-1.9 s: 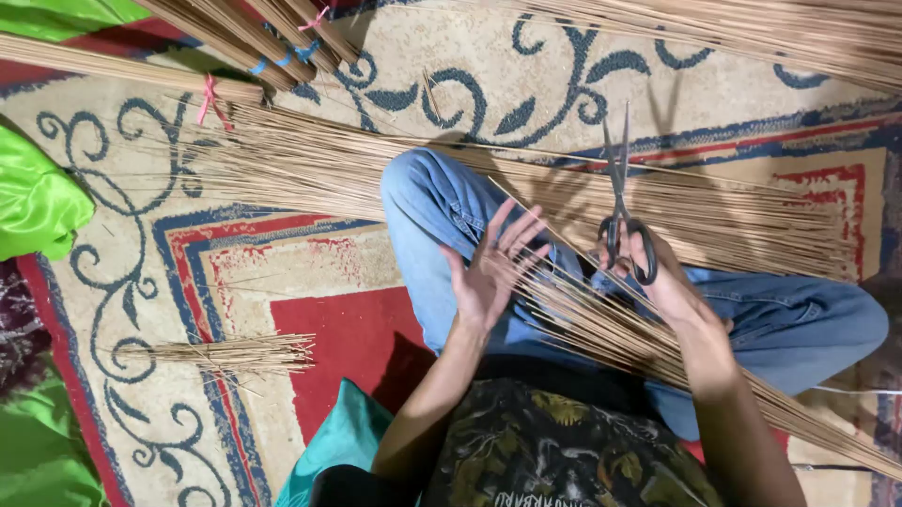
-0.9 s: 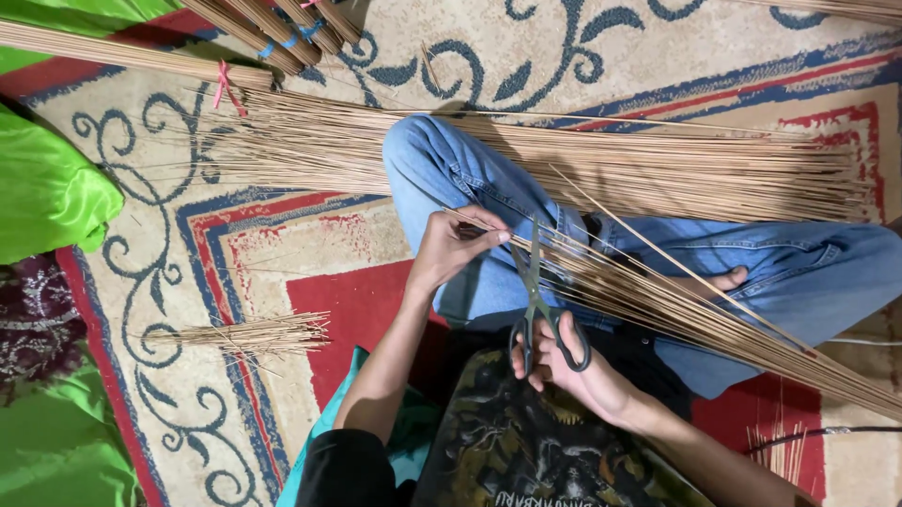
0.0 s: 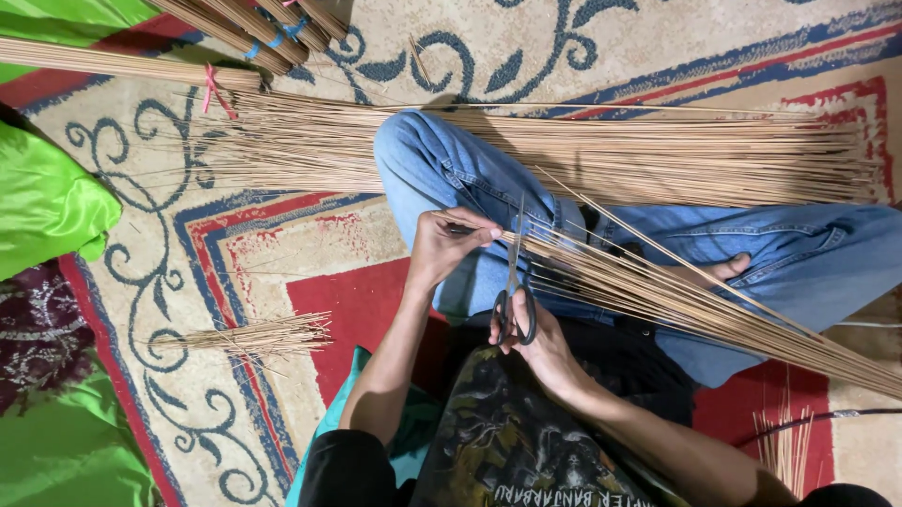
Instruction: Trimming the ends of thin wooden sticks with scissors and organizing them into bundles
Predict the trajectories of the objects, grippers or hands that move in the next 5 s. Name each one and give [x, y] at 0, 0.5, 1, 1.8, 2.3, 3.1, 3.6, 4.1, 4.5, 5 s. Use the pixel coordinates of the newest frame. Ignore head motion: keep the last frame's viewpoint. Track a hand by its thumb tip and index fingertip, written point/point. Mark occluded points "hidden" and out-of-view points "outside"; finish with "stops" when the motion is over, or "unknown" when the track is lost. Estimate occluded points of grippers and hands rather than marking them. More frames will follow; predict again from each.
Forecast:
black-handled scissors: [513, 275] [511, 282] [514, 280] [513, 273] [512, 266] [502, 265] [523, 128] [521, 37] stops
long stick bundle with pink tie: [719, 318] [719, 318] [722, 319] [728, 321] [732, 323] [739, 330] stops
small bunch of short stick offcuts: hidden hidden hidden hidden hidden [420, 208] [408, 171] [379, 69] [408, 55] [385, 34]
left hand: [501, 236]/[497, 226] [501, 237]/[497, 228] [505, 242]/[499, 232] [504, 241]/[498, 233] [501, 243]/[497, 236] [446, 207]/[433, 202] [432, 164]/[420, 163] [396, 68]/[391, 62] [417, 62]/[406, 63] [371, 37]/[378, 29]
right hand: [520, 293]/[495, 311] [510, 294]/[493, 320] [504, 282]/[491, 321] [500, 274]/[488, 316] [503, 262]/[486, 308] [470, 285]/[481, 300] [492, 158]/[509, 163] [514, 44]/[516, 37] [432, 52]/[424, 41] [420, 55]/[406, 42]

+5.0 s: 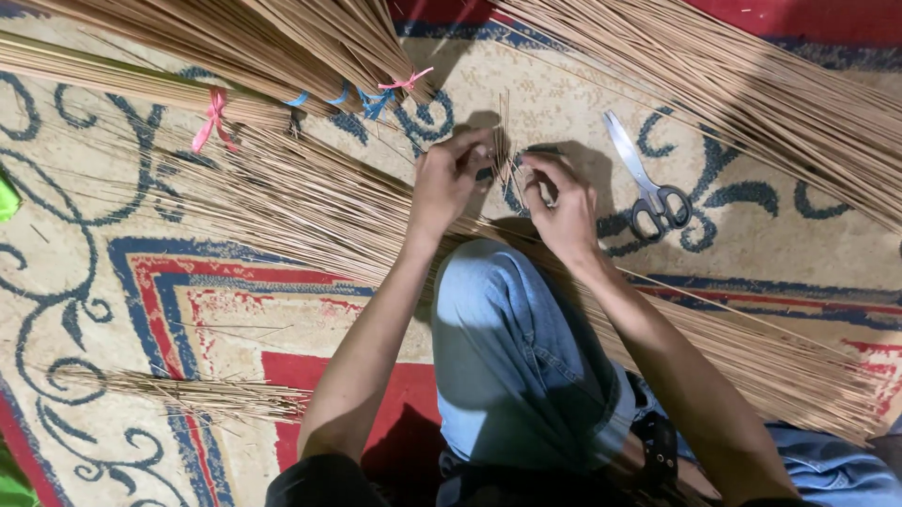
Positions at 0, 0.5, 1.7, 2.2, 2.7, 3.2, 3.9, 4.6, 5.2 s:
long stick bundle with pink tie: [712, 505] [712, 505] [712, 505] [712, 505] outside outside [706, 496] [658, 438] [580, 376]
left hand: [487, 160]/[497, 148] [504, 170]/[511, 167] [491, 194]/[492, 173] [526, 255]/[526, 261] [545, 426]/[590, 414] [527, 444]/[569, 418] [640, 470]/outside [587, 403]/[598, 416] [475, 347]/[483, 377]
right hand: [532, 184]/[520, 164] [538, 178]/[530, 164] [534, 190]/[530, 183] [584, 268]/[576, 249] outside/[653, 469] outside outside [656, 489]/[672, 490] [650, 483]/[659, 476]

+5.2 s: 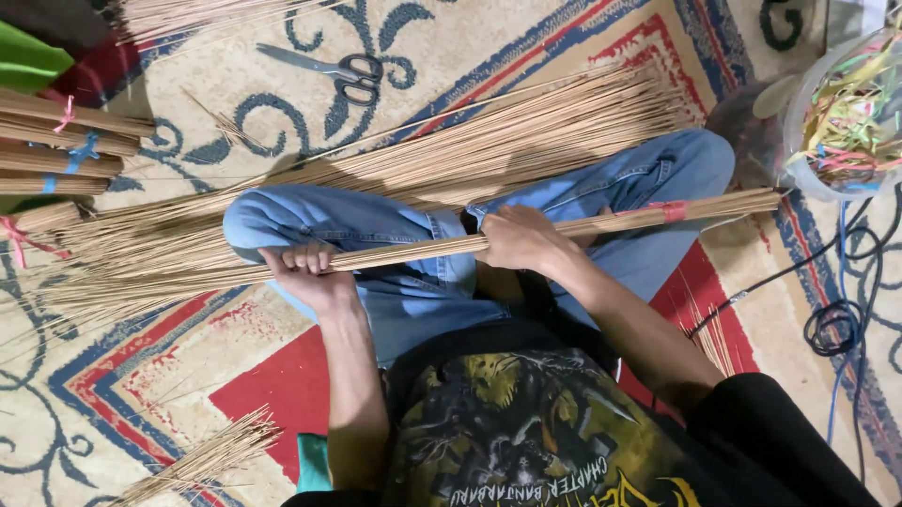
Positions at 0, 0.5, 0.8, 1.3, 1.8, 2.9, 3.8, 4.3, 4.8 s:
long stick bundle with pink tie: [458, 245] [446, 196] [454, 172] [440, 154] [394, 87] [434, 8] [430, 1] outside [417, 0]
left hand: [262, 252]/[291, 271] [277, 255]/[311, 271] [296, 207]/[321, 229] [325, 151]/[346, 172] [289, 67]/[322, 80] outside outside/[287, 9] outside outside/[296, 37]
right hand: [478, 259]/[499, 254] [459, 199]/[470, 182] [513, 157]/[523, 150] [483, 159]/[478, 140] [480, 79]/[476, 66] outside outside outside outside

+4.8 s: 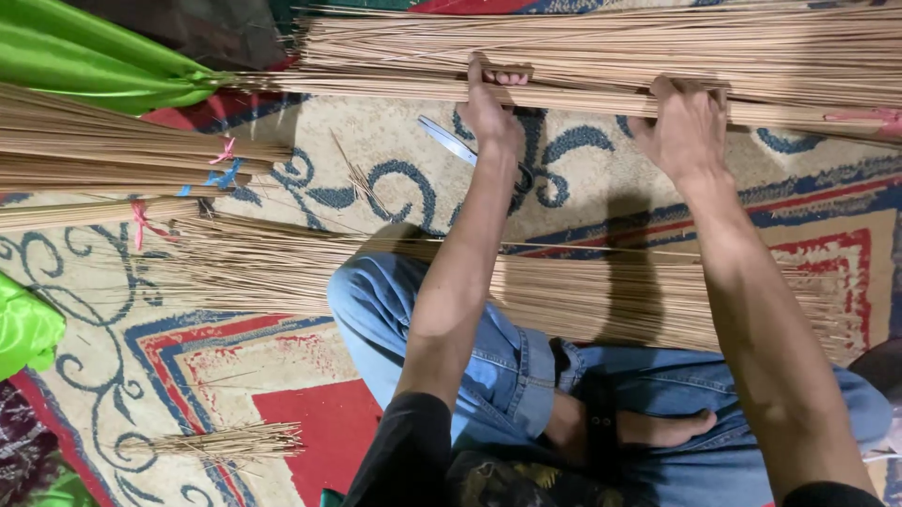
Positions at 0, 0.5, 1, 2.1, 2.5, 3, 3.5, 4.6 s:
black-handled scissors: [471, 156] [471, 156] [471, 156] [471, 156] [471, 156] [471, 156] [471, 156] [481, 172]
long stick bundle with pink tie: [599, 101] [638, 138] [619, 225] [614, 326] [550, 366] [506, 376] [533, 361] [540, 339]
left hand: [477, 59]/[460, 104] [470, 94]/[490, 115] [493, 192]/[518, 222] [419, 294]/[453, 297] [334, 322]/[387, 322] [264, 355]/[271, 339] [374, 372]/[365, 349] [373, 347]/[360, 332]
right hand: [634, 121]/[654, 94] [720, 159]/[707, 181] [656, 251]/[669, 242] [486, 319]/[503, 302] [413, 385]/[440, 353] [403, 372]/[438, 366] [404, 380]/[420, 342] [494, 202]/[495, 179]

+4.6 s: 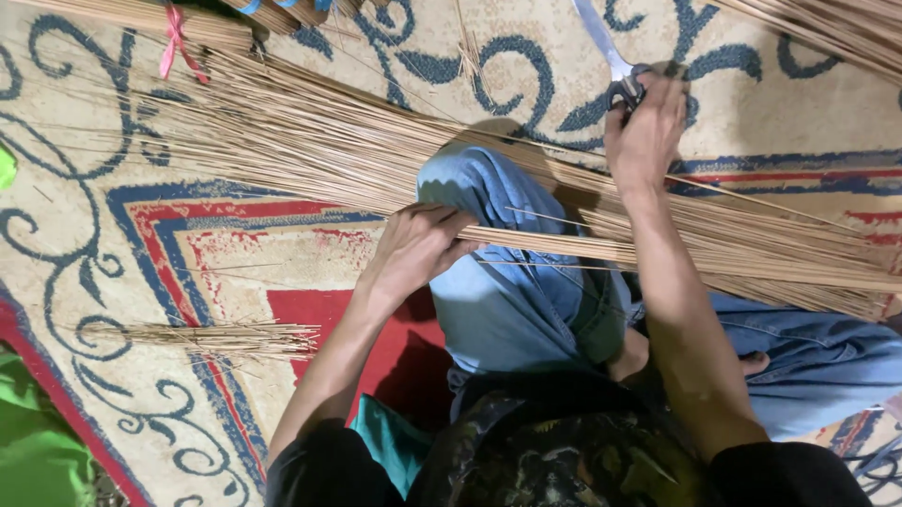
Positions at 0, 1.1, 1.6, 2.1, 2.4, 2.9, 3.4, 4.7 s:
black-handled scissors: [622, 72] [523, 343] [501, 360] [499, 362] [493, 343] [487, 318] [486, 307] [583, 206]
left hand: [480, 246]/[467, 227] [468, 283]/[460, 275] [465, 275]/[459, 279] [466, 288]/[466, 284] [466, 290]/[466, 285] [465, 285]/[462, 280] [467, 295]/[463, 292] [472, 266]/[467, 266]
right hand: [623, 111]/[640, 83] [541, 376]/[506, 375] [512, 385]/[484, 397] [505, 390]/[476, 398] [501, 373]/[473, 375] [500, 345]/[471, 351] [490, 337]/[468, 339] [579, 260]/[606, 250]

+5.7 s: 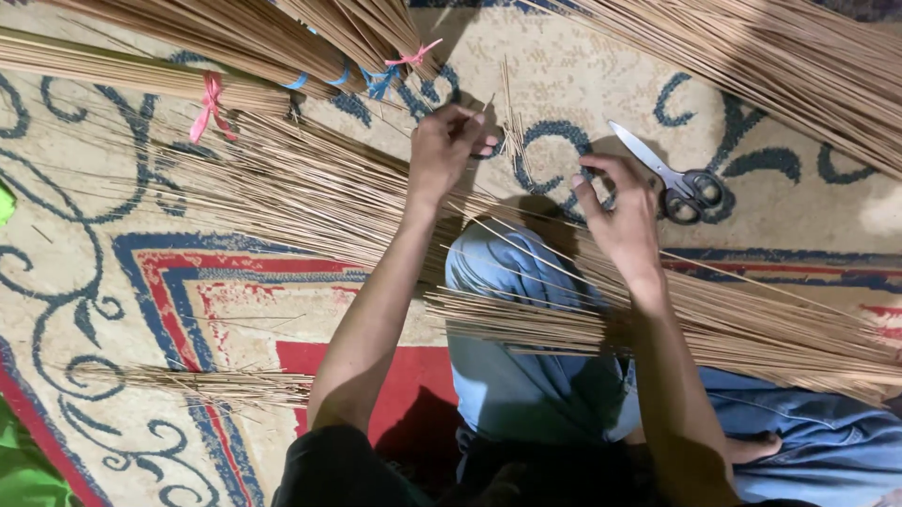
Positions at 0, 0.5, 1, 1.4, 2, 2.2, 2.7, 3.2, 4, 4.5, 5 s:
short thin stick offcut: [483, 111] [493, 121] [494, 126] [501, 136] hidden hidden hidden hidden hidden hidden hidden
left hand: [486, 122]/[492, 121] [497, 123]/[490, 120] [480, 125]/[485, 124] [499, 140]/[504, 123] [485, 181]/[489, 159] [481, 245]/[483, 213] [422, 394]/[433, 392] [495, 391]/[497, 387] [499, 387]/[491, 371] [506, 406]/[492, 379] [523, 427]/[526, 409]
right hand: [577, 180]/[579, 164] [529, 71]/[549, 72] [526, 124]/[521, 123] [546, 139]/[526, 128] [563, 194]/[549, 171] [566, 267]/[561, 255] [580, 378]/[575, 377] [544, 379]/[545, 378] [549, 405]/[550, 399] [551, 400]/[553, 391] [553, 409]/[541, 395]

